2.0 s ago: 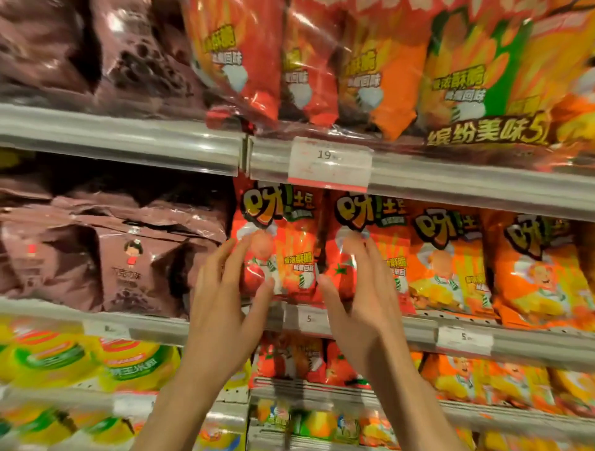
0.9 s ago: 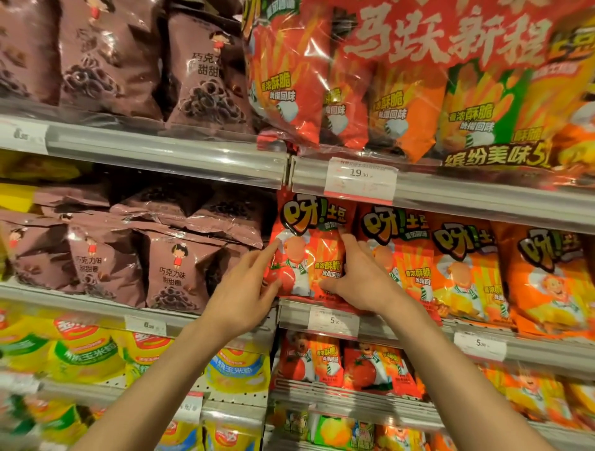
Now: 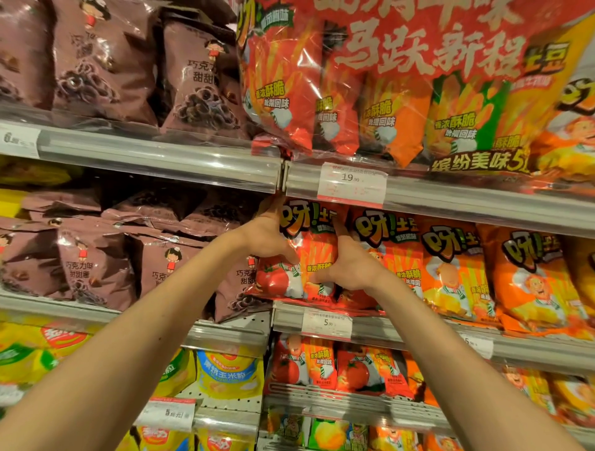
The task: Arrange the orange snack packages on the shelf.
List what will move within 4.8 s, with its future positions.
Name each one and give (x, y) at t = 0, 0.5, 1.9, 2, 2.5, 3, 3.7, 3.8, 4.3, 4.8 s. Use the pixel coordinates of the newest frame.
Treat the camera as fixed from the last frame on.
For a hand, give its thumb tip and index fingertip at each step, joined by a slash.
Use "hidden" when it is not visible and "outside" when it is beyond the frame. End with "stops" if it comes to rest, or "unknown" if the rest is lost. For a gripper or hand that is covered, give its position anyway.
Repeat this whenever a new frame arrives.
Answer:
red tomato snack bag: (386, 256) (386, 256) (386, 256) (386, 256) (399, 263) (399, 264) (392, 264) (391, 264) (390, 264) (381, 262)
left hand: (298, 262)/(281, 209) (295, 261)/(294, 221) (302, 281)/(300, 240) (318, 286)/(316, 247) (383, 276)/(375, 233) (390, 274)/(371, 225) (393, 250)/(371, 213) (395, 256)/(371, 213) (392, 258)/(367, 216) (323, 256)/(315, 229)
right hand: (310, 279)/(331, 242) (328, 253)/(338, 220) (344, 271)/(371, 228) (370, 274)/(404, 236) (398, 282)/(424, 240) (396, 289)/(410, 240) (393, 278)/(409, 221) (391, 279)/(407, 220) (392, 278)/(406, 231) (362, 257)/(376, 236)

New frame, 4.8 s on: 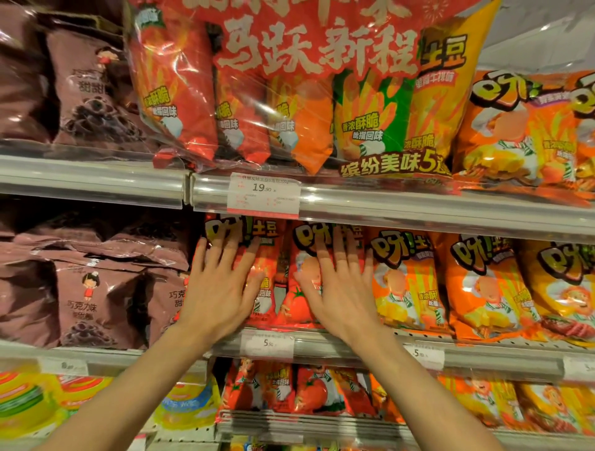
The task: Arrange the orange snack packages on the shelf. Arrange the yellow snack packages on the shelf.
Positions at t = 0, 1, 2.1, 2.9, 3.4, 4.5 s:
red tomato snack bag: (240, 270) (229, 268) (221, 268) stops
left hand: (259, 272)/(253, 243) (270, 293)/(265, 255) (467, 381)/(423, 335) (415, 281)/(395, 252) (399, 248)/(370, 228) (393, 248)/(383, 237)
right hand: (300, 271)/(320, 247) (307, 281)/(340, 246) (582, 388)/(562, 346) (439, 292)/(442, 254) (419, 270)/(428, 280) (425, 270)/(431, 278)

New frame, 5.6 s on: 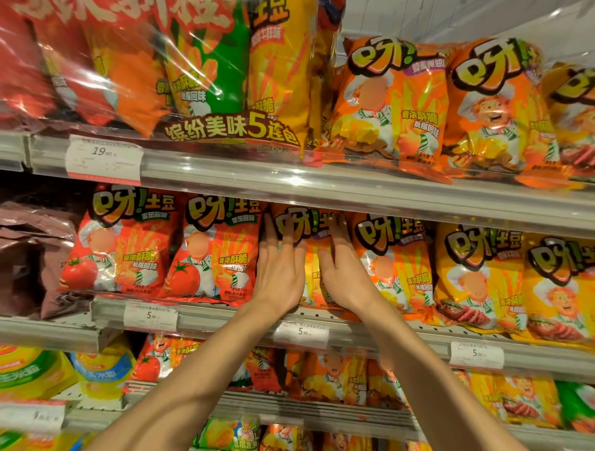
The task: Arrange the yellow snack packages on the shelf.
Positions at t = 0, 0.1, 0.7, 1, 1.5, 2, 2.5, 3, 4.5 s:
orange snack bag: (309, 259) (309, 258) (294, 257) (294, 257) (294, 257) (298, 257) (298, 257) (299, 258) (329, 261)
orange snack bag: (395, 263) (395, 263) (385, 268) (392, 271) (394, 271) (390, 270) (386, 269) (385, 270) (422, 274)
left hand: (298, 243)/(295, 238) (299, 247)/(295, 229) (374, 258)/(366, 222) (391, 266)/(381, 246) (381, 272)/(372, 212) (352, 254)/(347, 228) (327, 256)/(318, 225) (323, 259)/(315, 226) (457, 403)/(411, 351)
right hand: (323, 248)/(330, 226) (325, 251)/(328, 225) (393, 268)/(414, 241) (389, 278)/(413, 241) (395, 288)/(413, 254) (394, 256)/(405, 231) (357, 256)/(376, 232) (357, 256)/(377, 235) (529, 408)/(523, 364)

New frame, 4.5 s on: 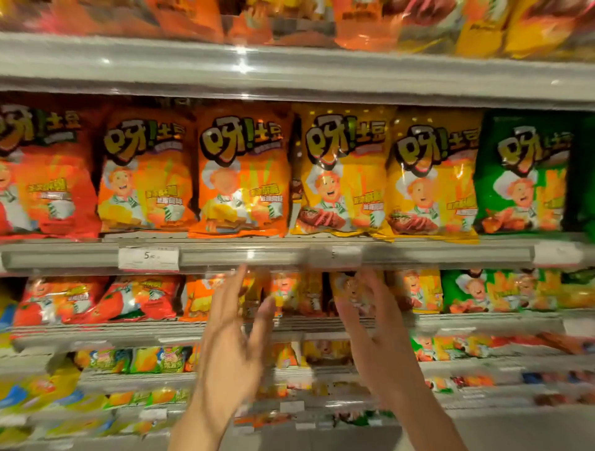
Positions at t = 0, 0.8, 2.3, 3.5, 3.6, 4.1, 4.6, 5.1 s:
yellow snack bag: (344, 174) (359, 179) (355, 180) (353, 178) (345, 175) (354, 173) stops
yellow snack bag: (434, 175) (434, 175) (434, 175) (441, 178) (422, 182) (429, 185) stops
left hand: (270, 300)/(245, 258) (355, 189)/(330, 138) (340, 147)/(329, 129) (357, 189)/(350, 138) (381, 187)/(378, 134) (437, 192)/(428, 148) (439, 209)/(432, 136) (438, 159)/(405, 130)
right hand: (345, 295)/(366, 257) (389, 190)/(412, 138) (357, 185)/(373, 140) (395, 180)/(408, 127) (415, 178)/(434, 138) (451, 198)/(469, 141) (447, 221)/(466, 138) (452, 194)/(465, 128)

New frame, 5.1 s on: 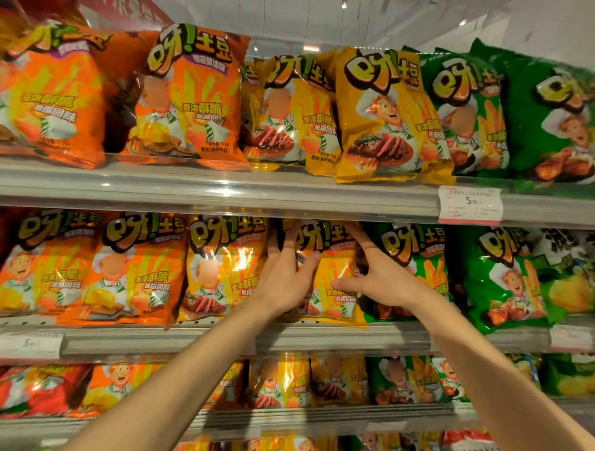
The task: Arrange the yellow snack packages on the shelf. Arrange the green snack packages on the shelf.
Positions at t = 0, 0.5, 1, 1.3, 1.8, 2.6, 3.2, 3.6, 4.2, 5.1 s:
left hand: (318, 251)/(296, 223) (325, 249)/(300, 217) (311, 269)/(308, 241) (253, 257)/(248, 232) (261, 263)/(250, 228) (280, 341)/(279, 294) (320, 387)/(304, 335) (418, 355)/(396, 313) (429, 286)/(402, 246) (423, 254)/(395, 222)
right hand: (333, 283)/(346, 224) (337, 286)/(352, 224) (337, 275)/(354, 223) (301, 263)/(317, 245) (288, 264)/(311, 240) (309, 323)/(347, 289) (379, 385)/(395, 345) (512, 366)/(502, 326) (457, 296)/(467, 252) (421, 302)/(445, 227)

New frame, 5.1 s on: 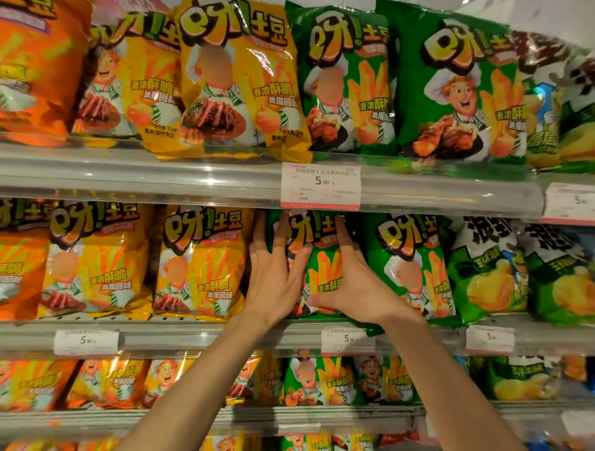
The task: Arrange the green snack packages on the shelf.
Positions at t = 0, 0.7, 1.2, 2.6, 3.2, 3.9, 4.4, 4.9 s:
left hand: (308, 245)/(285, 209) (301, 264)/(297, 229) (298, 265)/(294, 230) (418, 297)/(396, 215) (412, 290)/(400, 213) (341, 265)/(330, 227) (334, 264)/(329, 226) (336, 266)/(325, 233)
right hand: (308, 299)/(342, 215) (319, 283)/(332, 242) (326, 282)/(336, 245) (433, 300)/(432, 221) (425, 298)/(443, 217) (371, 259)/(401, 217) (390, 258)/(408, 223) (393, 261)/(415, 225)

